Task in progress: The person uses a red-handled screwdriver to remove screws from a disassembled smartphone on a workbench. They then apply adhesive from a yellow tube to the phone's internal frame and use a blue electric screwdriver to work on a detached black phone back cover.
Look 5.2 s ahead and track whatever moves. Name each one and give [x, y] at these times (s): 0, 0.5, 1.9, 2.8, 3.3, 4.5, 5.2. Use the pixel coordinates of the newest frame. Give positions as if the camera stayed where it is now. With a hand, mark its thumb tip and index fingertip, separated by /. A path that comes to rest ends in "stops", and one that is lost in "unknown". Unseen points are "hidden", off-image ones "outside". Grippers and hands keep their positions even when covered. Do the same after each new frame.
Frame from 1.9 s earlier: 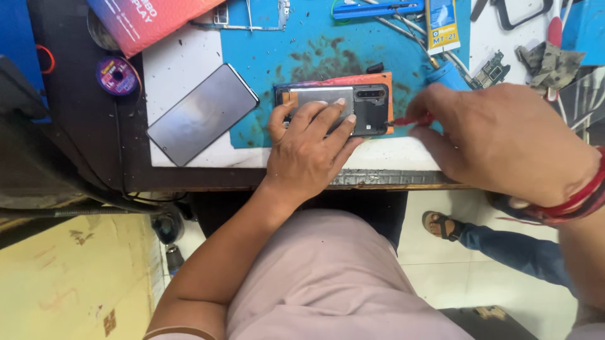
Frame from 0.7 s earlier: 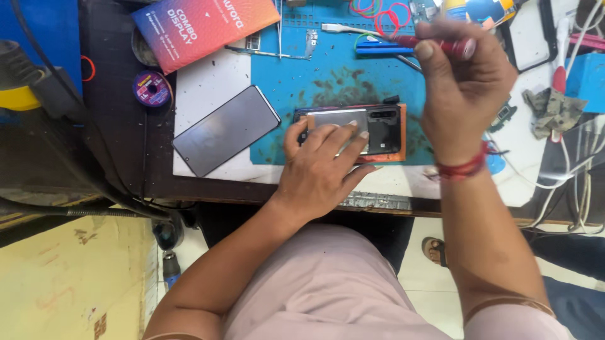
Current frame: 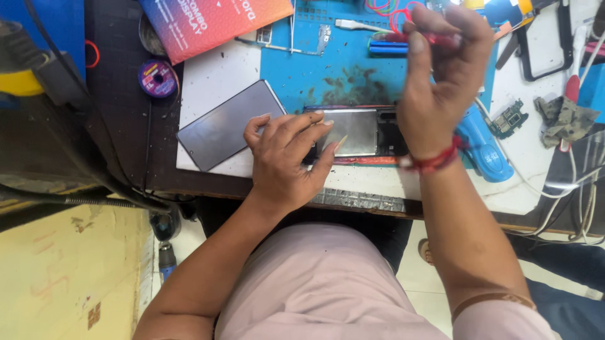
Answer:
red precision screwdriver: [430, 39] [373, 133] [358, 151] [378, 140] [330, 136] hidden [364, 91]
opened smartphone with exposed battery: [359, 132] [348, 133] [344, 140] [347, 139] [346, 137] [321, 146] [348, 146]
left hand: [335, 145]/[329, 125] [327, 150]/[322, 136] [320, 151]/[315, 146] [329, 168]/[298, 96] [327, 167]/[297, 96] [334, 176]/[308, 108] [295, 146]/[274, 111]
right hand: [416, 34]/[449, 10] [377, 140]/[403, 118] [354, 155]/[377, 135] [381, 145]/[403, 124] [331, 138]/[327, 115] [325, 144]/[344, 139] [344, 98]/[360, 84]

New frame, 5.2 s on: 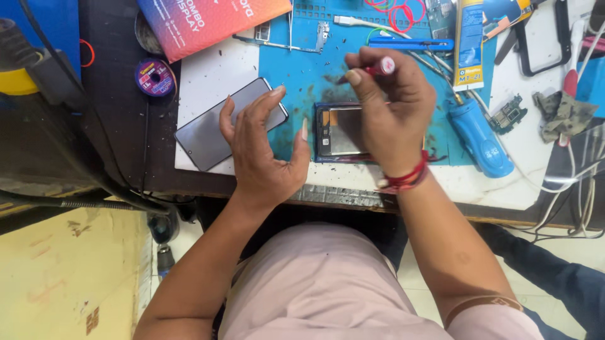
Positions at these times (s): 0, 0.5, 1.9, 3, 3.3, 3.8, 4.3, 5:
red precision screwdriver: [373, 70] [361, 92] [355, 153] hidden hidden [398, 78] [387, 43] [409, 140]
opened smartphone with exposed battery: [357, 130] [357, 130] [364, 135] [363, 129] [369, 127] [375, 134] stops
left hand: [300, 134]/[278, 94] [310, 133]/[295, 109] [343, 168]/[322, 105] [336, 164]/[321, 106] [338, 166]/[324, 108] [346, 166]/[326, 105] [342, 158]/[324, 110] [346, 146]/[345, 138]
right hand: [352, 79]/[369, 62] [368, 84]/[394, 59] [351, 156]/[353, 131] [346, 168]/[356, 161] [353, 161]/[356, 146] [371, 92]/[381, 76] [394, 42]/[411, 20] [426, 148]/[449, 131]

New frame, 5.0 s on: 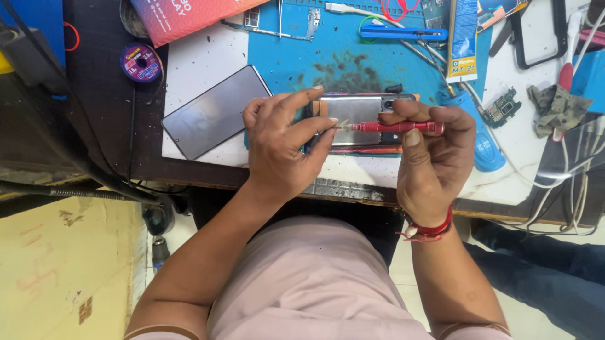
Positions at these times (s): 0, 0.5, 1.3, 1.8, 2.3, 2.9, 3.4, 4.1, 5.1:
red precision screwdriver: [392, 127] [384, 134] [359, 93] [327, 83] hidden hidden hidden [341, 33] [375, 112]
opened smartphone with exposed battery: [359, 119] [359, 119] [352, 122] [325, 116] [326, 124] [341, 135] [328, 129] [354, 125] [359, 122]
left hand: [332, 132]/[331, 124] [329, 137]/[328, 127] [340, 150]/[327, 132] [341, 151]/[332, 140] [345, 154]/[338, 138] [347, 154]/[340, 139] [347, 154]/[341, 140] [349, 156]/[341, 144] [327, 136]/[324, 128]
right hand: [409, 134]/[431, 118] [398, 139]/[421, 125] [366, 96]/[369, 68] [308, 85]/[315, 68] [313, 92]/[346, 82] [319, 93]/[331, 77] [315, 88]/[342, 82] [320, 43]/[326, 25] [389, 108]/[407, 83]

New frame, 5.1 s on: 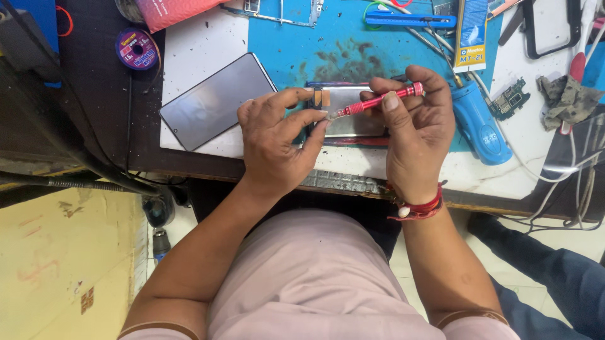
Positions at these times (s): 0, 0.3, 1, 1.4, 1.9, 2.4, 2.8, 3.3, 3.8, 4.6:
red precision screwdriver: [375, 101] [374, 108] [389, 115] [387, 121] [377, 133] [467, 108] [453, 103] [449, 97] [446, 96] [368, 17]
left hand: [324, 125]/[321, 116] [337, 135]/[333, 117] [332, 131]/[326, 122] [336, 135]/[333, 123] [338, 134]/[333, 123] [352, 145]/[342, 118] [353, 144]/[342, 117] [352, 144]/[345, 119] [354, 144]/[345, 120] [349, 141]/[336, 84]
right hand: [390, 97]/[409, 71] [387, 103]/[406, 77] [404, 114]/[432, 94] [397, 122]/[427, 101] [376, 140]/[406, 109] [473, 113]/[508, 92] [445, 100]/[473, 85] [448, 96]/[490, 102] [441, 99]/[470, 93] [372, 15]/outside

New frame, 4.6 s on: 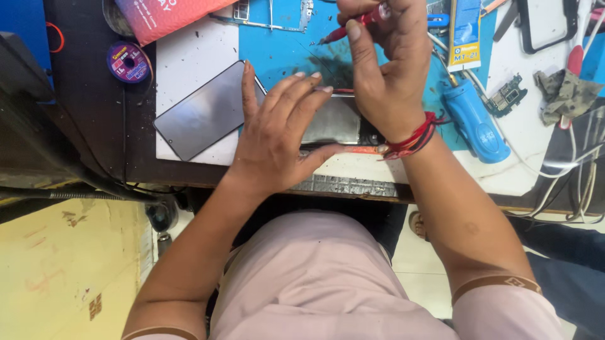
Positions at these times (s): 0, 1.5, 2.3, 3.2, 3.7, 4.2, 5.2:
red precision screwdriver: [352, 27] [418, 115] [405, 143] [421, 159] [413, 153] [410, 154] [400, 126]
left hand: [340, 148]/[324, 93] [353, 141]/[343, 119] [367, 150]/[359, 135] [365, 158]/[355, 140] [362, 158]/[354, 141] [363, 157]/[353, 142] [344, 143]/[339, 135]
right hand: [356, 25]/outside [428, 120]/[466, 88] [410, 147]/[444, 116] [413, 163]/[441, 167] [419, 161]/[451, 160] [413, 163]/[453, 166] [408, 125]/[439, 105]

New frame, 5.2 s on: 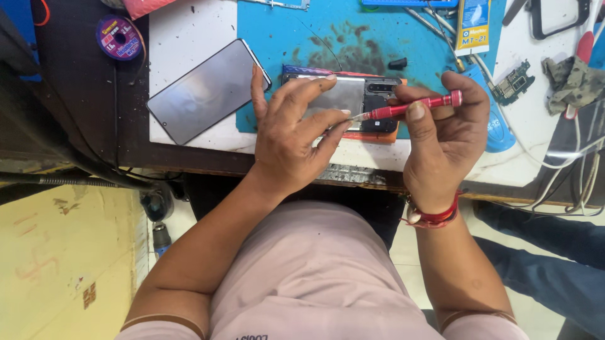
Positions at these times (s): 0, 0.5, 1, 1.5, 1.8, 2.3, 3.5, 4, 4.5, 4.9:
red precision screwdriver: [406, 108] [401, 128] [387, 136] [372, 134] [416, 75] [402, 67] outside outside [396, 98] [390, 117]
left hand: [347, 126]/[343, 117] [347, 129]/[339, 127] [347, 129]/[341, 127] [349, 129]/[339, 126] [366, 142]/[353, 113] [360, 138]/[350, 111] [358, 135]/[348, 110] [356, 135]/[344, 110] [337, 113]/[330, 101] [339, 121]/[336, 116]
right hand: [415, 106]/[447, 86] [396, 134]/[436, 114] [378, 143]/[414, 119] [376, 137]/[406, 112] [421, 78]/[457, 48] [384, 64]/[409, 44] [385, 8]/outside outside [412, 101]/[441, 77] [398, 123]/[421, 100]

